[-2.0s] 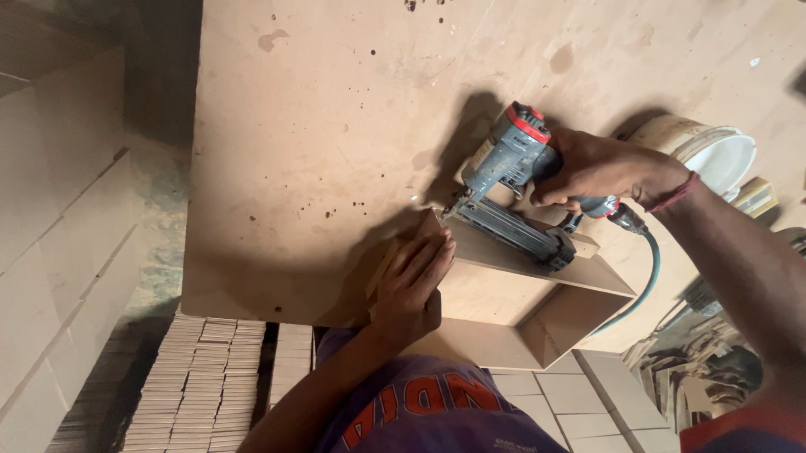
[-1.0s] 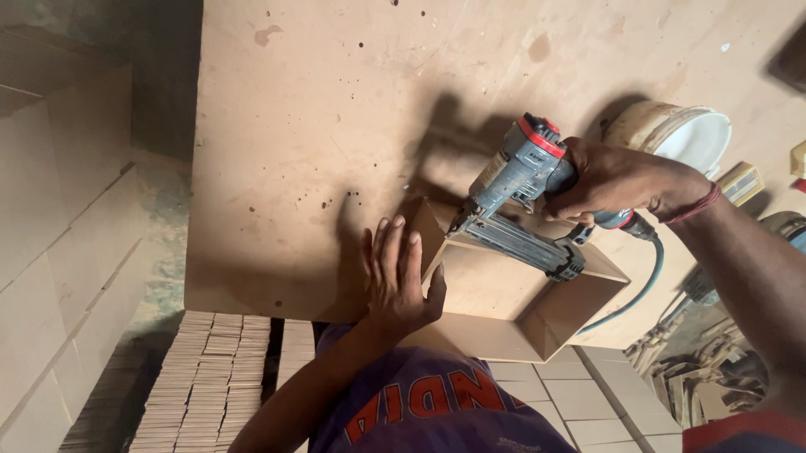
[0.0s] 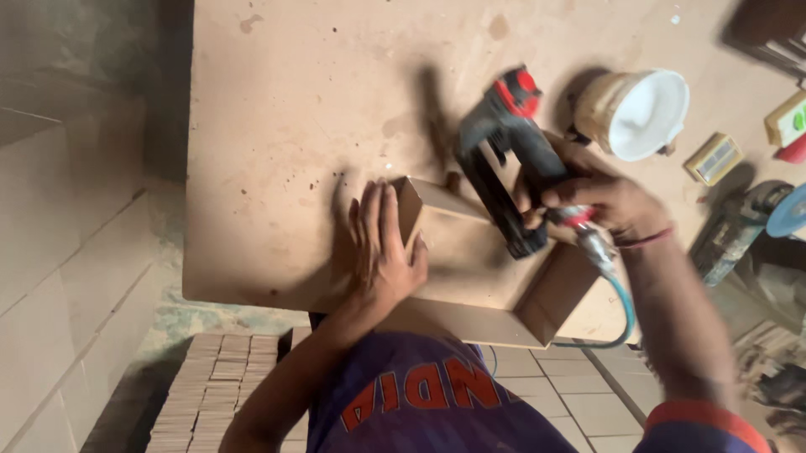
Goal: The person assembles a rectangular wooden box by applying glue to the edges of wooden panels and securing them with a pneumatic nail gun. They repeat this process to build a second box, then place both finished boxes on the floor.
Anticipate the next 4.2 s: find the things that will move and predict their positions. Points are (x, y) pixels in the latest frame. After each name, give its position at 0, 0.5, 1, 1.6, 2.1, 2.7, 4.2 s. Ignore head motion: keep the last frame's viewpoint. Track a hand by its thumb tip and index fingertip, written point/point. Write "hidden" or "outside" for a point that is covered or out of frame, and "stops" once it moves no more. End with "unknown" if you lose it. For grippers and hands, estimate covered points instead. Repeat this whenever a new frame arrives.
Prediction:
grey and red pneumatic nail gun: (516, 157) (492, 188) (336, 213) (346, 206) (348, 213) (349, 224) (473, 425)
left hand: (420, 235)/(387, 187) (409, 231)/(384, 182) (285, 184)/(314, 163) (301, 169)/(342, 155) (300, 175)/(337, 163) (306, 183)/(337, 174) (351, 337)/(382, 324)
right hand: (549, 197)/(521, 158) (464, 243)/(514, 164) (277, 272)/(348, 215) (288, 251)/(359, 211) (282, 266)/(360, 221) (278, 276)/(358, 234) (429, 451)/(486, 424)

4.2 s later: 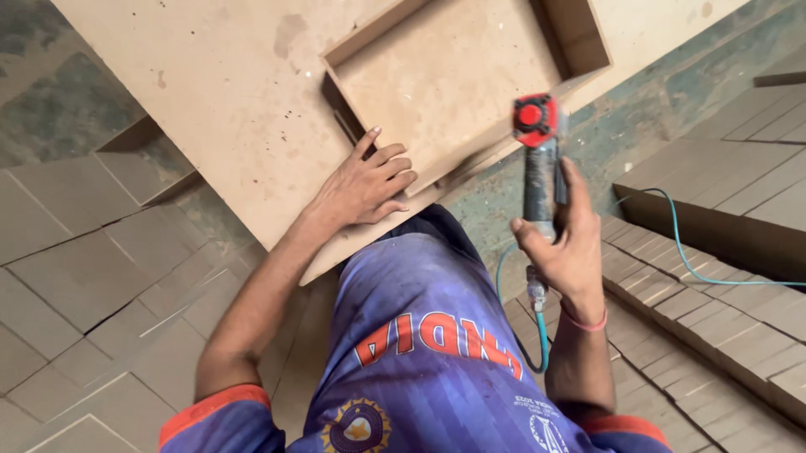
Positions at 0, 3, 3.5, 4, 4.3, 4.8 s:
grey and red pneumatic nail gun: (540, 170) (425, 250) (427, 255) (427, 261) (376, 238) (379, 232)
rectangular wooden box frame: (463, 69) (416, 176) (409, 178) (402, 180) (392, 170) (392, 170)
left hand: (399, 209)/(409, 178) (403, 174)/(430, 180) unknown
right hand: (517, 225)/(560, 160) (416, 258)/(418, 243) (416, 265)/(419, 247) (416, 283)/(427, 241) (345, 259)/(385, 225) (351, 256)/(386, 223)

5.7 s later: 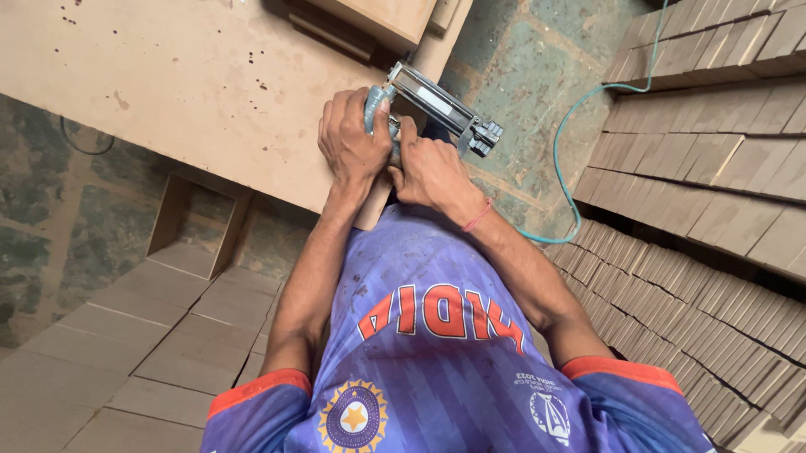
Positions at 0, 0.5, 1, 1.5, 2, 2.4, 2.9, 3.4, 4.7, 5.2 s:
grey and red pneumatic nail gun: (408, 120) (414, 114) (414, 123) outside outside outside stops
rectangular wooden box frame: (373, 18) (373, 18) (373, 18) (373, 18) outside outside outside (105, 289) (175, 243) (173, 246)
right hand: (395, 171)/(410, 117) (398, 176)/(414, 113) (405, 181)/(420, 116) outside outside outside outside (191, 193)/(145, 159) unknown

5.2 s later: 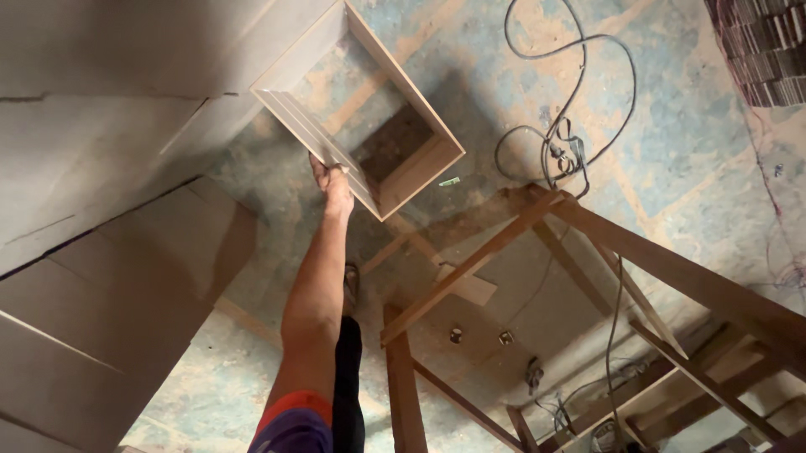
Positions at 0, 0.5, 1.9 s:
left hand: (345, 158)/(309, 125) (333, 159)/(312, 150) outside

